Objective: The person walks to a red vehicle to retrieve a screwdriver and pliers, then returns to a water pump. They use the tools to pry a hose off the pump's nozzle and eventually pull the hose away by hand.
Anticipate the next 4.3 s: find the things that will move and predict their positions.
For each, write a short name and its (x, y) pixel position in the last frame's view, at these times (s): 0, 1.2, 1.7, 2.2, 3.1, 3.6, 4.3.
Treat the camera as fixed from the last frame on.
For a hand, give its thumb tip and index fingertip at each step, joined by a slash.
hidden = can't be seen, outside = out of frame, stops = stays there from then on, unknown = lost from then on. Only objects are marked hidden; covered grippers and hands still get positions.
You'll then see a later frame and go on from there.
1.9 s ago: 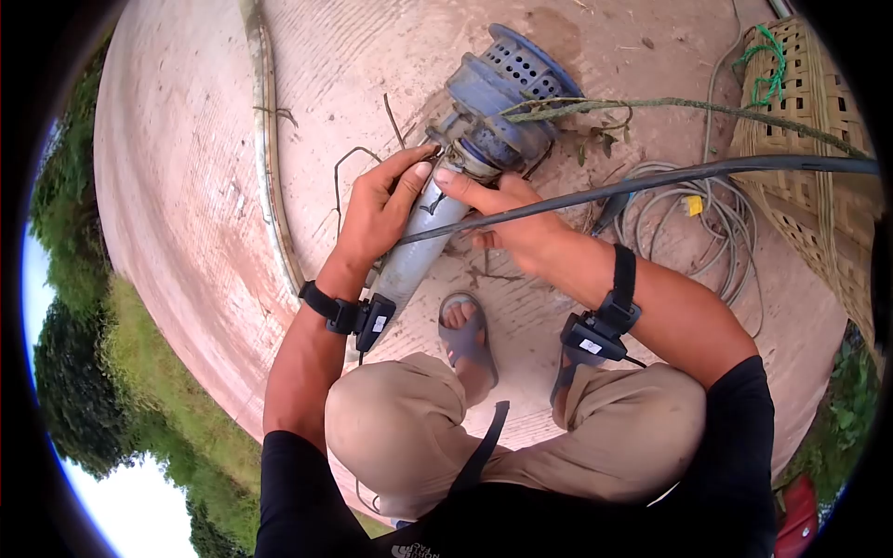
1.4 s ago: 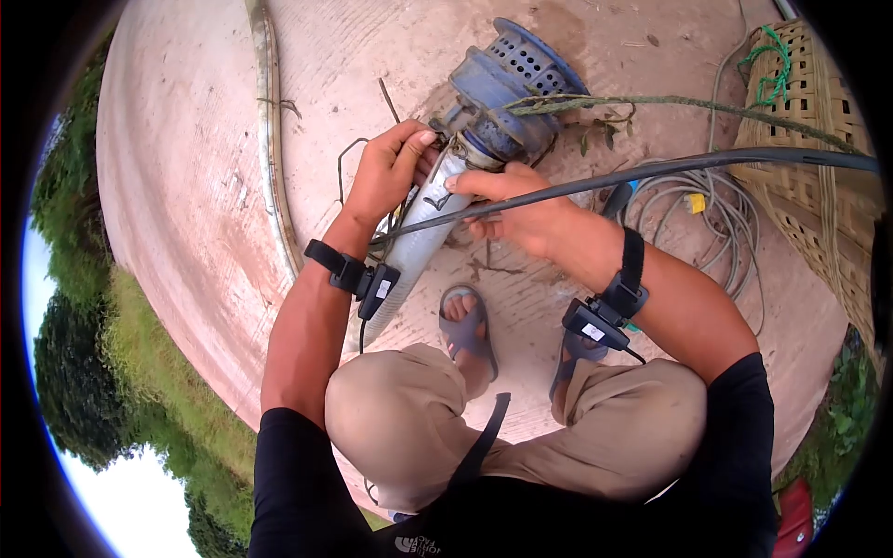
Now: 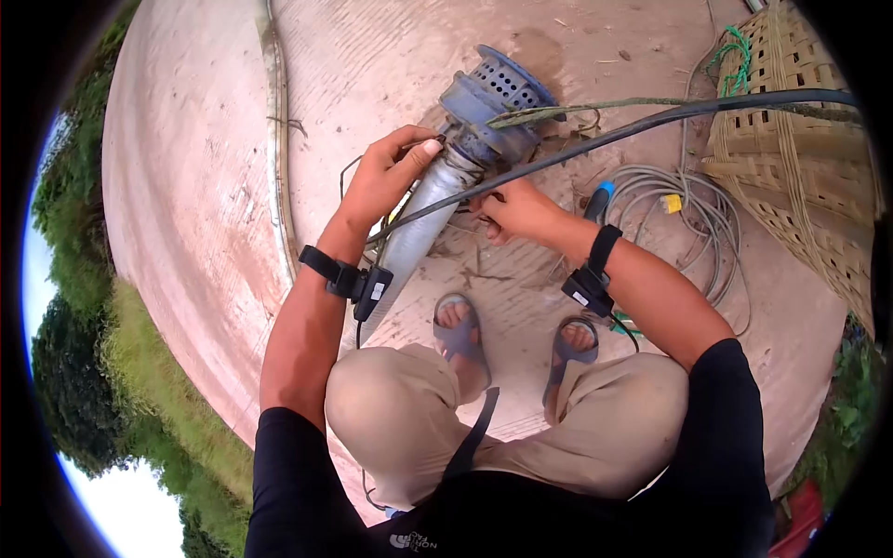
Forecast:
screwdriver with black and blue handle: (597, 205) (597, 205) (597, 205) (597, 205) (617, 208) (546, 159) (529, 130)
curved piece of rusty wire: (477, 204) (635, 62) stops
left hand: (433, 142)/(437, 140) (426, 147)/(435, 134) (421, 150)/(426, 140) (405, 141)/(420, 141) (409, 152)/(415, 150) (422, 179)/(408, 147) (398, 174)/(394, 168)
right hand: (479, 205)/(473, 209) (501, 184)/(496, 162) (476, 179)/(475, 172) (504, 185)/(495, 170) (644, 233)/(645, 211) (616, 174)/(604, 148) (600, 132)/(582, 100)

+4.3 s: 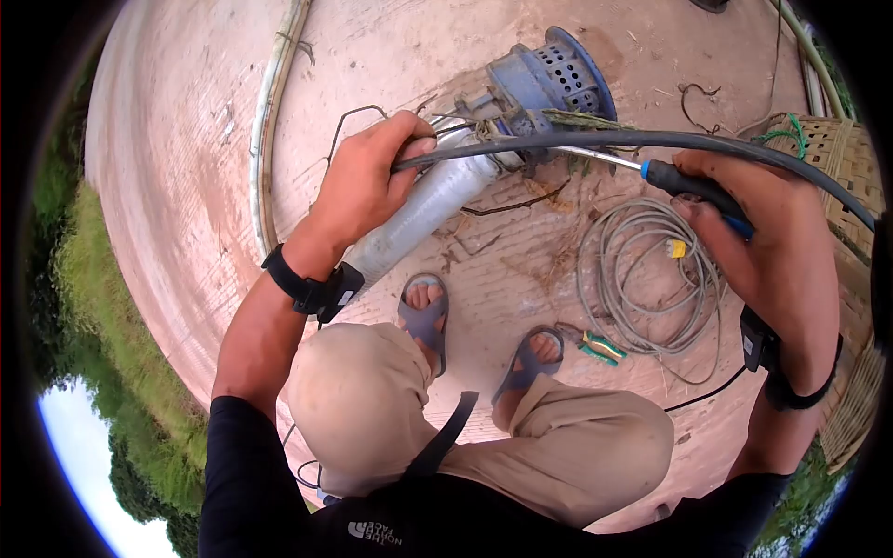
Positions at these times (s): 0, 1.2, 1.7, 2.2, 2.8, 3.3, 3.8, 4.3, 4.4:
screwdriver with black and blue handle: (642, 169) (585, 196) (537, 190) (559, 177) (529, 174) (582, 205) (622, 228) (638, 206) (642, 215)
left hand: (429, 141)/(424, 131) (461, 190)/(447, 153) (455, 217)/(433, 167) (455, 217)/(434, 169) (459, 215)/(439, 169) (451, 216)/(437, 157) (493, 128)/(497, 117) (460, 146)/(469, 134) (459, 145)/(468, 131)
right hand: (701, 200)/(699, 160) (630, 249)/(635, 212) (550, 229)/(563, 214) (588, 211)/(609, 201) (532, 209)/(540, 196) (603, 251)/(611, 221) (653, 275)/(659, 233) (684, 258)/(682, 206) (686, 267)/(685, 214)

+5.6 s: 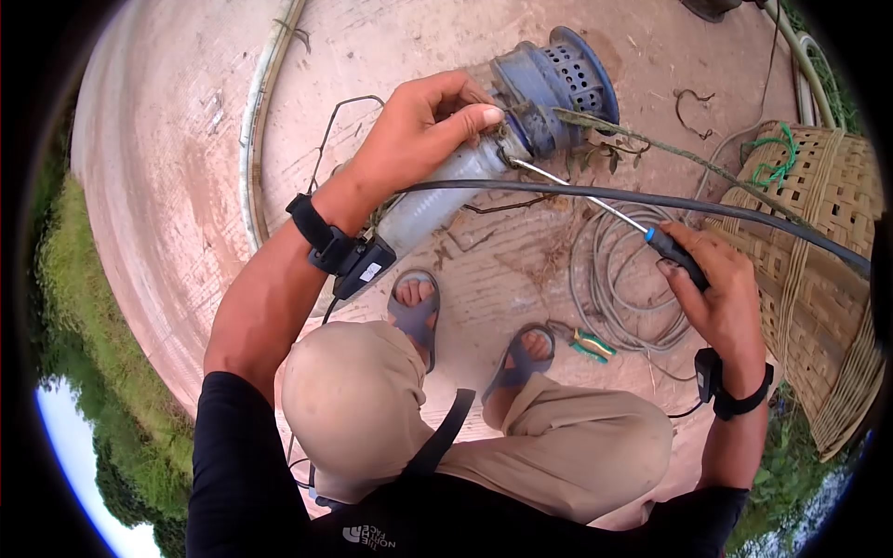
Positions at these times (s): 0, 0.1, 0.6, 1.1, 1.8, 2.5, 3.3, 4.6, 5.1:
screwdriver with black and blue handle: (639, 227) (644, 226) (654, 205) (636, 215) (553, 238) (539, 234) (519, 236) (467, 102) (504, 157)
translucent white hose: (426, 209) (428, 208) (426, 205) (436, 201) (442, 203) (440, 209) (442, 211) (429, 230) (414, 234)
left hand: (494, 113)/(490, 118) (503, 111)/(495, 114) (488, 111)/(494, 111) (455, 120)/(475, 123) (456, 116)/(477, 120) (462, 143)/(465, 153) (458, 157)/(462, 159) (496, 188)/(502, 120) (493, 176)/(502, 102)
right hand: (677, 267)/(674, 227) (678, 263)/(675, 223) (684, 251)/(684, 213) (679, 253)/(677, 218) (567, 280)/(573, 277) (546, 270)/(556, 264) (523, 272)/(525, 275) (516, 136)/(527, 118) (539, 185)/(546, 167)

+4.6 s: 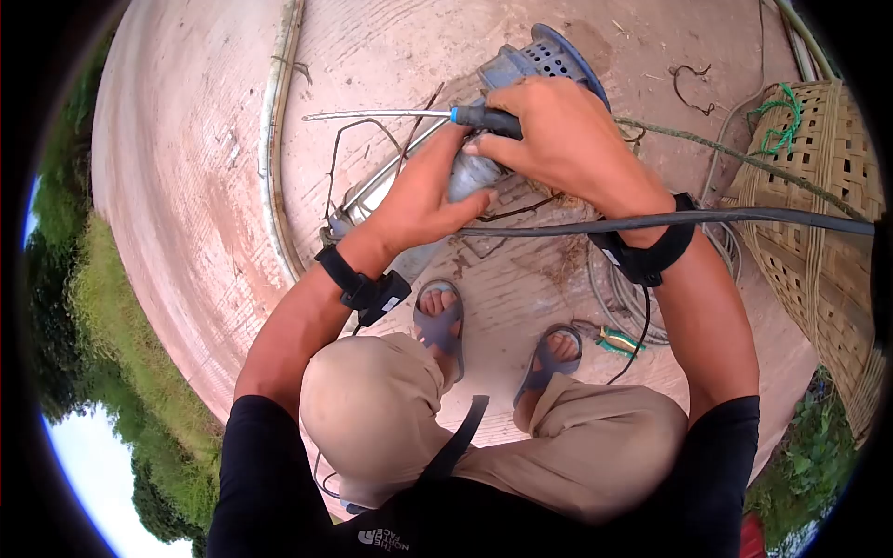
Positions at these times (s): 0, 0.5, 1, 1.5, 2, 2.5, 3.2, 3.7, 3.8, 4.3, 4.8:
screwdriver with black and blue handle: (444, 114) (490, 162) (564, 117) (554, 113) (570, 116) (575, 105) (516, 144) (451, 182) (466, 164) (522, 151) (549, 127)
translucent white hose: (428, 240) (414, 245) (440, 214) (445, 213) (439, 210) (393, 240) (375, 249) (395, 250) (399, 248) (425, 234) (450, 236)
left hand: (488, 192)/(485, 126) (482, 181)/(481, 108) (489, 140)/(486, 116) (488, 129)/(485, 116) (467, 115)/(475, 120) (432, 243)/(439, 207) (409, 262)/(404, 185) (425, 252)/(456, 206) (430, 243)/(466, 202) (484, 209)/(489, 148) (499, 236)/(501, 162)
right hand: (494, 139)/(505, 120) (529, 184)/(532, 165) (530, 158)/(539, 156) (526, 159)/(538, 152) (535, 156)/(553, 153) (528, 134)/(554, 143) (499, 203)/(497, 179) (467, 240)/(458, 220) (469, 230)/(463, 222) (503, 208)/(508, 173) (527, 177)/(512, 159)

